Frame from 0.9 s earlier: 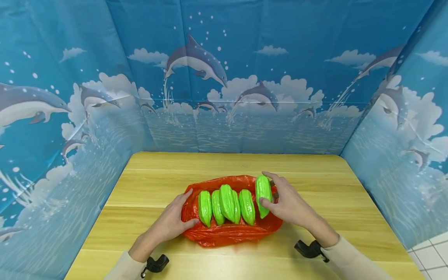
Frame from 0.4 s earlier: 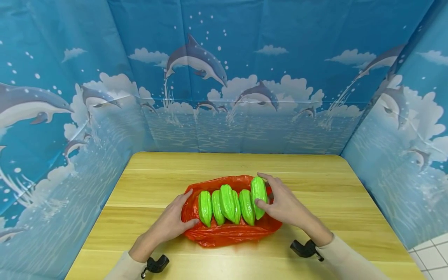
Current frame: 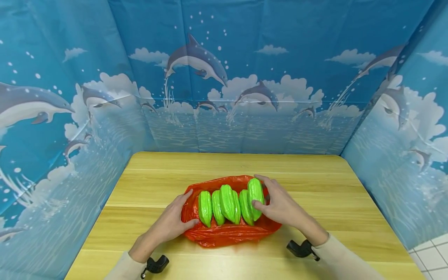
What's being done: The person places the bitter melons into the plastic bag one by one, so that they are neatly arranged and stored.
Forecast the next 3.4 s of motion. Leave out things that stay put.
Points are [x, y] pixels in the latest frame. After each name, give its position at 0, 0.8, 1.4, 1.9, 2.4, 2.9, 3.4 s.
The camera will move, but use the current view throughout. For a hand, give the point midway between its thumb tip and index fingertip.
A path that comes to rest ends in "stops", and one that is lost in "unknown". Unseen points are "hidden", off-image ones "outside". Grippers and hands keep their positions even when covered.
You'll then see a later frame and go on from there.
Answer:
green bitter melon: [255, 198] [248, 199] [245, 199] [244, 199] stops
right hand: [259, 189] [253, 189] [249, 190] [248, 190] [249, 190] [251, 191] [258, 190]

